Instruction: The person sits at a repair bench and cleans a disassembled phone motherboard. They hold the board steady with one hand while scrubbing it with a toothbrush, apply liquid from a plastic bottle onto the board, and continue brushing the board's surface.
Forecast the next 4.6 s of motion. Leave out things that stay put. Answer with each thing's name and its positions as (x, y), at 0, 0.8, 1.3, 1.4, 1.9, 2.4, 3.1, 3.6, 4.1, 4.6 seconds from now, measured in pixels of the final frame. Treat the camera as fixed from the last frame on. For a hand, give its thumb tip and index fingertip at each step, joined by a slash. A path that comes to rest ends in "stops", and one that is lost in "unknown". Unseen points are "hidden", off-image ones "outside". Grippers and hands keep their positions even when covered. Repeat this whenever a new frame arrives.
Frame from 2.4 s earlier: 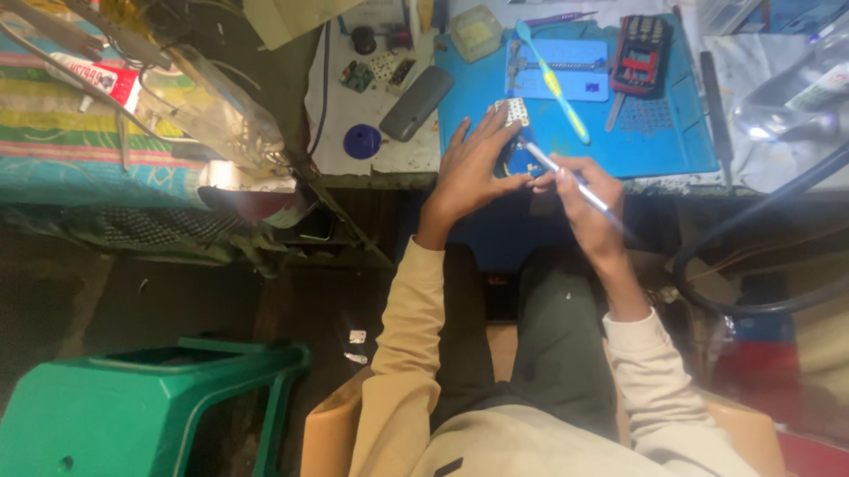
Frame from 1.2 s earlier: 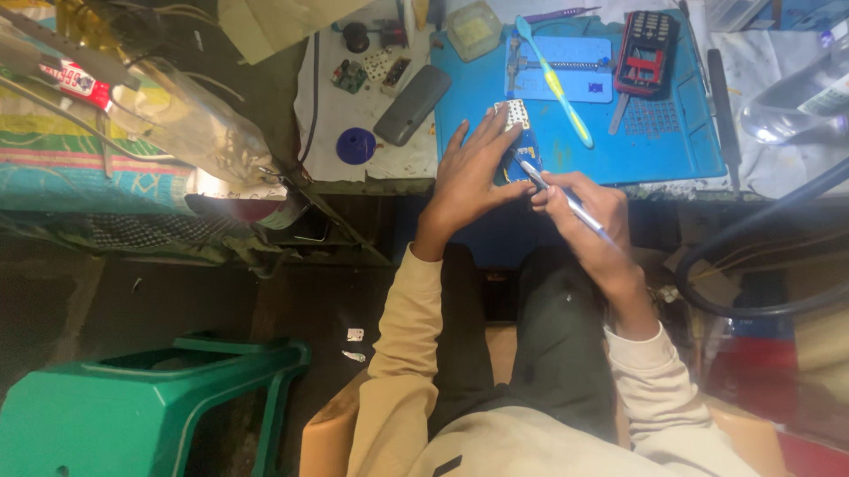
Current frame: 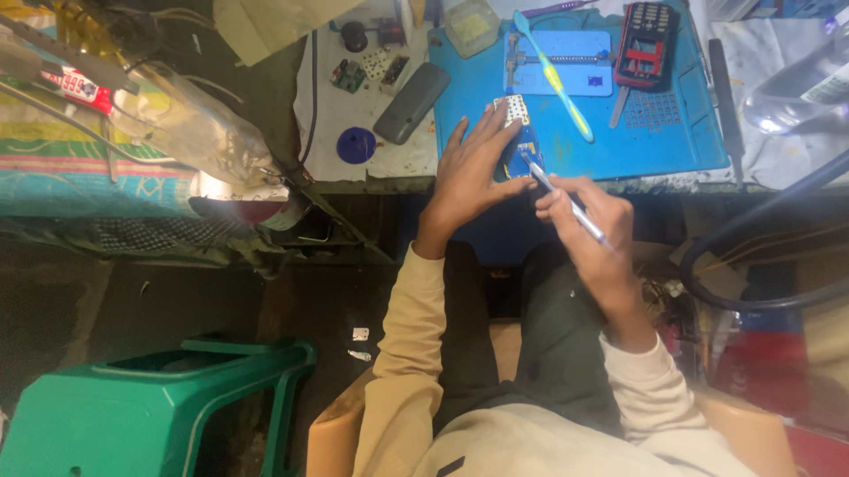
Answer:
silver precision craft knife: (565, 199) (560, 200) (559, 188) (558, 201) (560, 194) (610, 192) (653, 199) (661, 205) (688, 222) (747, 293)
left hand: (529, 187)/(515, 121) (530, 185)/(516, 119) (526, 182)/(516, 116) (526, 183)/(516, 117) (528, 182)/(516, 120) (525, 162)/(523, 140) (522, 147)/(527, 141) (513, 151)/(522, 148) (521, 136)/(524, 129) (668, 215)/(680, 204)
right hand: (552, 191)/(545, 178) (551, 194)/(547, 181) (548, 180)/(542, 167) (547, 195)/(543, 180) (551, 187)/(545, 175) (613, 188)/(596, 176) (666, 201)/(642, 184) (671, 204)/(649, 190) (700, 223)/(677, 206) (768, 309)/(746, 284)

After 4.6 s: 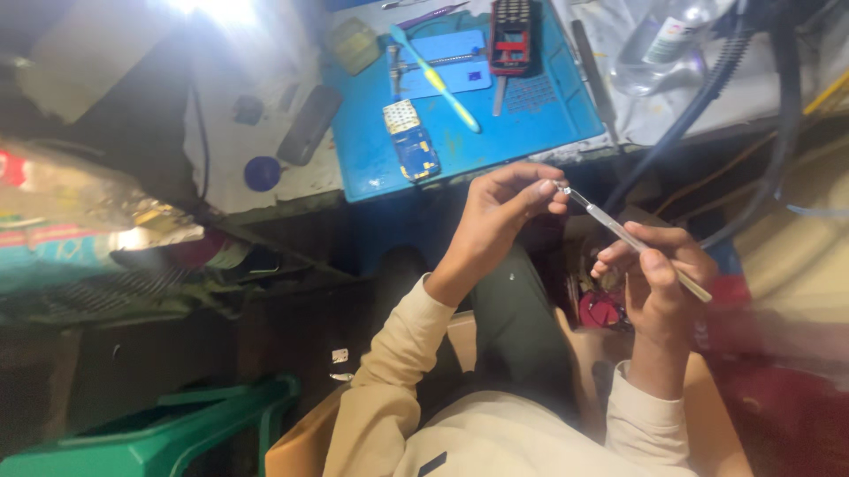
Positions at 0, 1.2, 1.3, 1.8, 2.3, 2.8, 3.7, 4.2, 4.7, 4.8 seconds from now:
silver precision craft knife: (635, 244) (760, 329) (740, 301) (591, 283) (474, 181) (463, 132) (480, 153) (489, 166) (490, 158) (487, 154)
left hand: (547, 186)/(559, 173) (549, 271)/(550, 236) (528, 289)/(490, 250) (612, 385)/(606, 378) (432, 185)/(395, 137) (444, 177)/(407, 117) (444, 179)/(404, 107) (446, 179)/(413, 111) stops
right hand: (653, 255)/(634, 235) (760, 346)/(763, 324) (736, 314)/(735, 295) (587, 291)/(586, 262) (464, 180)/(460, 159) (445, 137)/(447, 121) unknown

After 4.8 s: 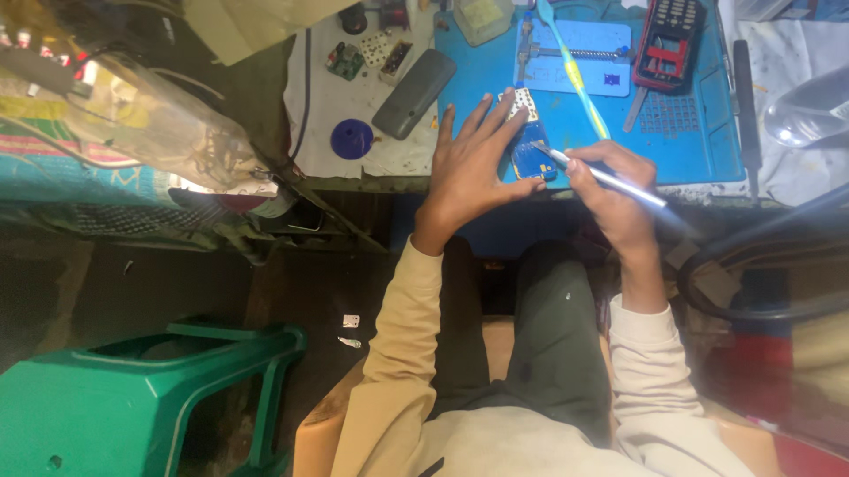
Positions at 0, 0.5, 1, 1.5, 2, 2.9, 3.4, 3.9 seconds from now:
silver precision craft knife: (601, 176) (602, 173) (601, 171) (607, 170) (601, 175) (590, 184) (592, 184) (582, 192)
right hand: (571, 163)/(570, 156) (572, 160)/(571, 154) (571, 161)/(570, 154) (575, 163)/(571, 159) (570, 163)/(568, 157) (563, 165)/(566, 166) (565, 165)/(567, 167) (557, 169)/(563, 172)

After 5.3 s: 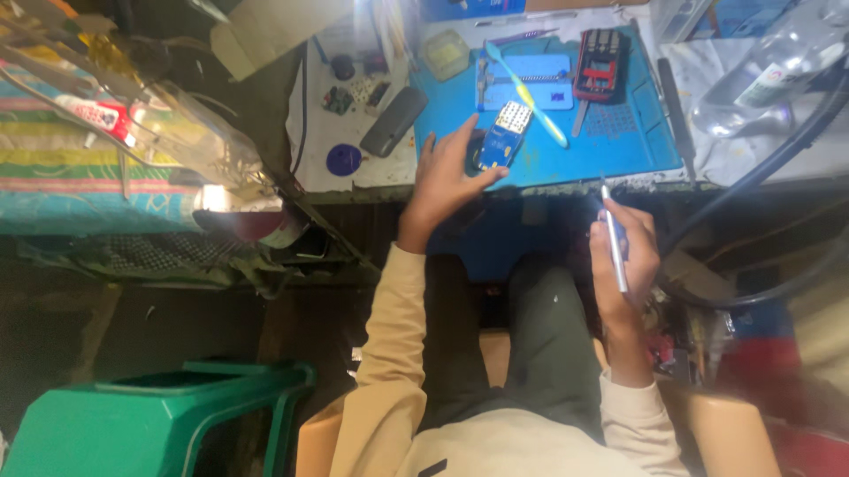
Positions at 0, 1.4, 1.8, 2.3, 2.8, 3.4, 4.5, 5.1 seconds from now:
blue phone motherboard with white keypad: (504, 136) (506, 165) stops
silver precision craft knife: (614, 238) (601, 215) (601, 215) (598, 215) (598, 214) (592, 216) (567, 223) (531, 226)
left hand: (505, 172)/(474, 112) (520, 187)/(519, 151) stops
right hand: (596, 226)/(604, 204) (570, 197)/(578, 198) (569, 196)/(578, 198) (569, 197)/(576, 198) (568, 198)/(575, 199) (561, 200)/(571, 199) (541, 207)/(549, 199) (521, 201)/(528, 197)

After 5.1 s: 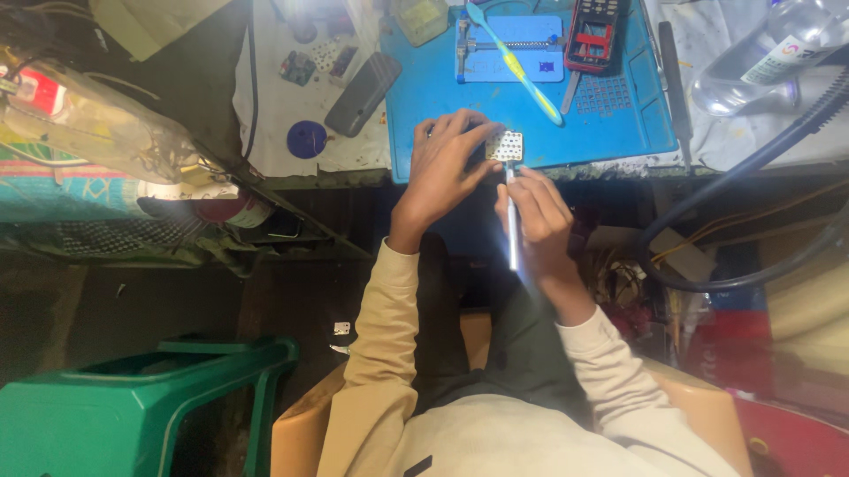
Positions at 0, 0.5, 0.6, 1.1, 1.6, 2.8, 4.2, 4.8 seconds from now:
silver precision craft knife: (512, 215) (551, 168) (560, 153) (560, 158) (540, 214) (542, 166) (565, 197) (532, 168)
right hand: (502, 187)/(510, 183) (520, 156)/(525, 159) (527, 145)/(531, 150) (530, 152)/(537, 154) (518, 196)/(526, 189) (510, 166)/(517, 170) (535, 179)/(531, 154) (513, 160)/(505, 143)

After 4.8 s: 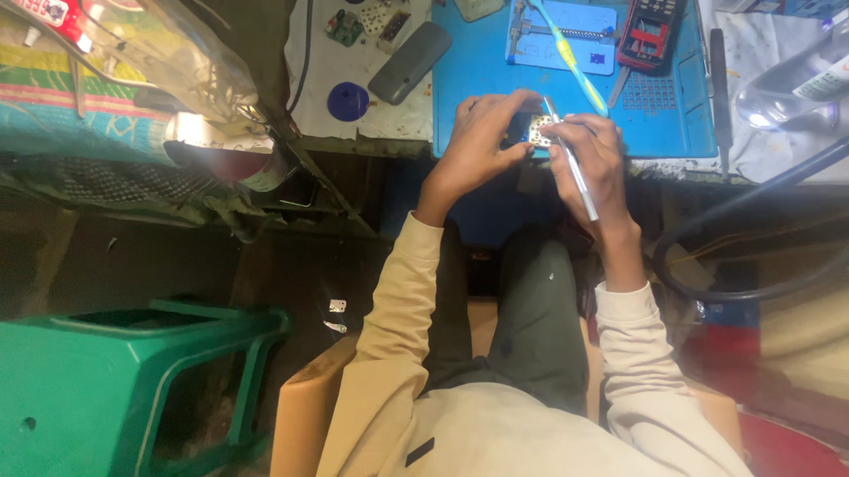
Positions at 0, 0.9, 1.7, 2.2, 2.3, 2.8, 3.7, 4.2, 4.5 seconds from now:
silver precision craft knife: (570, 159) (576, 209) (568, 194) (617, 149) (600, 168) (611, 179) (579, 209) (572, 206) (562, 207)
right hand: (552, 149)/(548, 131) (557, 183)/(562, 167) (545, 169)/(548, 156) (586, 131)/(583, 117) (578, 144)/(576, 127) (591, 159)/(603, 137) (564, 193)/(569, 178) (559, 187)/(564, 172) (553, 188)/(559, 175)

